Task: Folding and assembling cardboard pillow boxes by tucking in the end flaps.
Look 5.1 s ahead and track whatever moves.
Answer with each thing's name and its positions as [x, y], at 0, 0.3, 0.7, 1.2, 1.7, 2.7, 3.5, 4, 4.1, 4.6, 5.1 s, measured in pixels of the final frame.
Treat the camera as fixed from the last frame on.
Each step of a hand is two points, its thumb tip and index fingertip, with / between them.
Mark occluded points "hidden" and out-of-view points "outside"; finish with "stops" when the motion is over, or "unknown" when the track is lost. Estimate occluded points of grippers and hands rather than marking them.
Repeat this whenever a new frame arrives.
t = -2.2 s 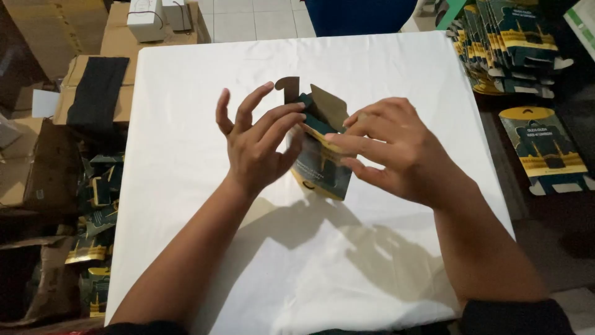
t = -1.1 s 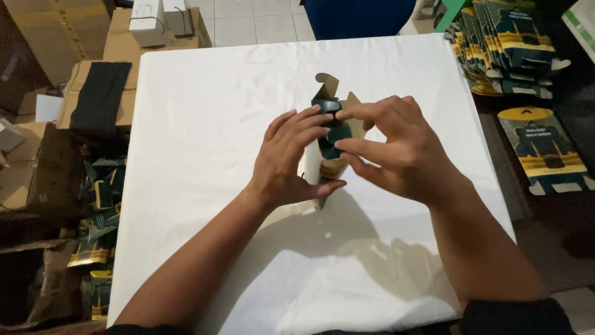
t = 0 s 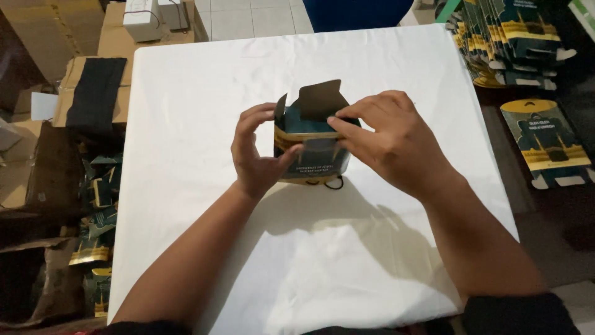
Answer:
green and yellow pillow box: [312, 138] [316, 138] [317, 137] [325, 134] [333, 135] [338, 133] [337, 136] [336, 133] [335, 135] stops
left hand: [301, 145]/[271, 115] [298, 145]/[288, 115] [311, 143]/[316, 121] [325, 157]/[316, 142] [327, 159]/[321, 143] [327, 151]/[328, 136] [339, 152]/[338, 131] [339, 152]/[337, 139] [339, 153]/[334, 136] [339, 157]/[338, 136] [337, 158]/[343, 146]
right hand: [340, 137]/[335, 121] [347, 131]/[334, 117] [332, 135]/[330, 126] [334, 147]/[329, 136] [341, 130]/[344, 131] [339, 148]/[332, 117] [356, 148]/[344, 123] [353, 126]/[355, 122] [349, 128]/[349, 122] [354, 127]/[344, 126] [352, 129]/[354, 118]

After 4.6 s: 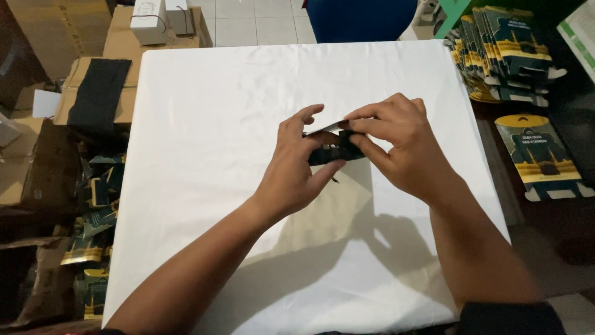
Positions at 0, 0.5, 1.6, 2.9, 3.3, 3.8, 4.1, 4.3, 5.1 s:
green and yellow pillow box: [335, 145] [337, 145] [331, 148] [327, 137] [323, 138] [314, 125] [314, 129] [319, 148] [339, 156]
left hand: [340, 163]/[340, 143] [338, 164]/[344, 153] [332, 167]/[326, 151] [309, 145]/[306, 120] [304, 137]/[299, 112] [309, 133]/[289, 94] [341, 170]/[298, 113] [340, 192]/[314, 152] [340, 187]/[332, 165]
right hand: [356, 135]/[346, 134] [354, 137]/[356, 126] [344, 143]/[342, 128] [356, 140]/[351, 118] [355, 139]/[349, 116] [331, 150]/[331, 126] [322, 170]/[329, 140] [335, 174]/[344, 109] [336, 157]/[339, 132]

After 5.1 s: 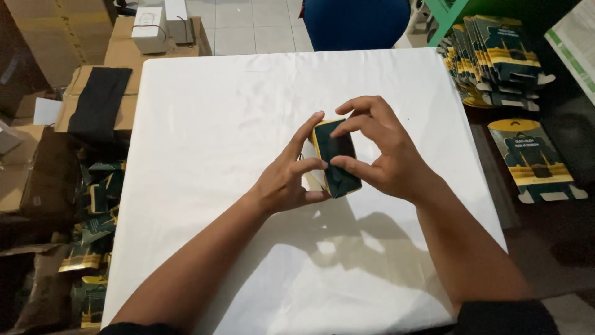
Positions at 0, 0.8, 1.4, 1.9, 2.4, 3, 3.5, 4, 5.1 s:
green and yellow pillow box: [335, 157] [331, 152] [332, 154] [331, 130] [334, 131] [321, 152] [316, 112] [333, 139] [323, 149]
left hand: [336, 188]/[328, 167] [335, 180]/[322, 162] [341, 181]/[327, 164] [334, 165]/[301, 125] [311, 146]/[304, 108] [313, 159]/[317, 140] [254, 105]/[253, 94] [356, 194]/[294, 113] [344, 186]/[304, 121]
right hand: [331, 158]/[334, 135] [343, 139]/[339, 128] [338, 140]/[337, 134] [342, 156]/[346, 97] [350, 152]/[360, 103] [341, 160]/[332, 140] [358, 139]/[374, 72] [336, 148]/[340, 96] [363, 147]/[331, 123]

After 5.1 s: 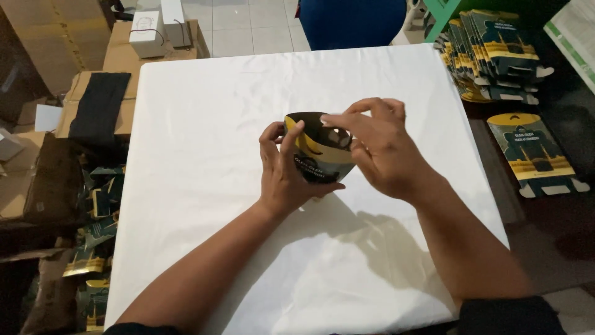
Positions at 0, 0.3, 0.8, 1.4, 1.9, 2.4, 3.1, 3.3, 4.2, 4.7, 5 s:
green and yellow pillow box: [319, 149] [318, 155] [310, 162] [308, 161] [309, 158] [310, 160] [309, 148] [310, 146] [311, 149] [318, 154] [324, 184]
left hand: [342, 185]/[299, 121] [334, 185]/[302, 132] [305, 166]/[299, 127] [302, 158]/[304, 147] [304, 160]/[283, 143] [305, 163]/[265, 138] [301, 148]/[291, 142] [303, 143]/[293, 143] [277, 123]/[290, 135] [322, 166]/[311, 154] [331, 164]/[313, 143]
right hand: [358, 145]/[326, 122] [355, 146]/[332, 120] [337, 144]/[324, 136] [316, 165]/[311, 150] [332, 150]/[338, 143] [334, 155]/[347, 126] [334, 145]/[328, 138] [325, 143]/[325, 135] [331, 132]/[320, 131] [331, 150]/[329, 147] [338, 147]/[338, 136]

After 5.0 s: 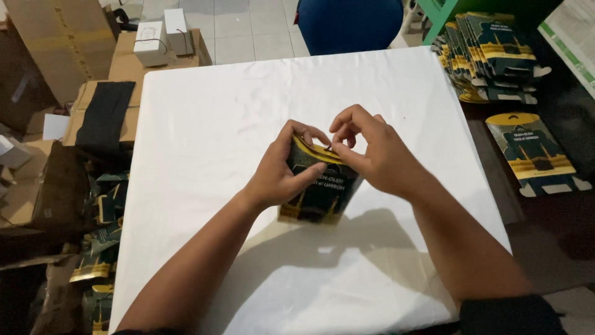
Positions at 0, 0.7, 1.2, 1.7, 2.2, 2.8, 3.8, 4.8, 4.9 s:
green and yellow pillow box: [321, 184] [325, 200] [326, 101] [304, 129] [379, 79] [302, 94] hidden hidden hidden
green and yellow pillow box: [531, 153] [531, 153] [531, 153] [531, 153] hidden hidden [549, 129] [404, 92] [356, 108]
left hand: [328, 164]/[309, 144] [330, 171]/[321, 152] [321, 140]/[292, 105] [304, 150]/[303, 135] [345, 94]/[341, 87] [283, 94]/[278, 96] [355, 189]/[346, 165] [352, 174]/[333, 130] [330, 155]/[311, 120]
right hand: [335, 148]/[334, 137] [360, 114]/[360, 96] [322, 137]/[346, 97] [326, 132]/[341, 105] [511, 167]/[503, 151] outside [500, 129]/[516, 116] [418, 114]/[425, 115] [379, 116]/[378, 121]

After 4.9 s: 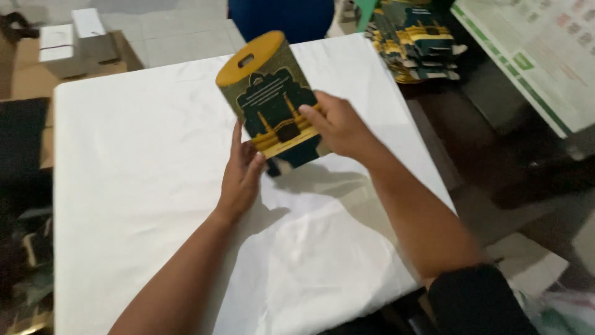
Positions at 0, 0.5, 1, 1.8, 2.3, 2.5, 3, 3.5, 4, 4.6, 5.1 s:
green and yellow pillow box: [273, 102] [235, 123] [256, 140] [228, 136] [229, 138] [240, 138] [235, 137] [222, 138] [231, 146] [237, 136] [235, 135]
left hand: [263, 153]/[239, 119] [229, 140]/[219, 132] [245, 150]/[237, 142] [227, 148]/[193, 124] [236, 150]/[169, 129] [241, 149]/[238, 134] [239, 141]/[233, 122] [221, 142]/[228, 131] [206, 125]/[216, 122] [278, 166]/[264, 148] [270, 165]/[248, 135]
right hand: [304, 108]/[306, 112] [280, 131]/[280, 135] [286, 123]/[283, 94] [265, 108]/[255, 91] [269, 125]/[265, 113] [273, 111]/[273, 116] [272, 132]/[255, 106] [255, 135]/[254, 123] [278, 160]/[270, 135] [271, 171]/[275, 135] [261, 146]/[266, 124]

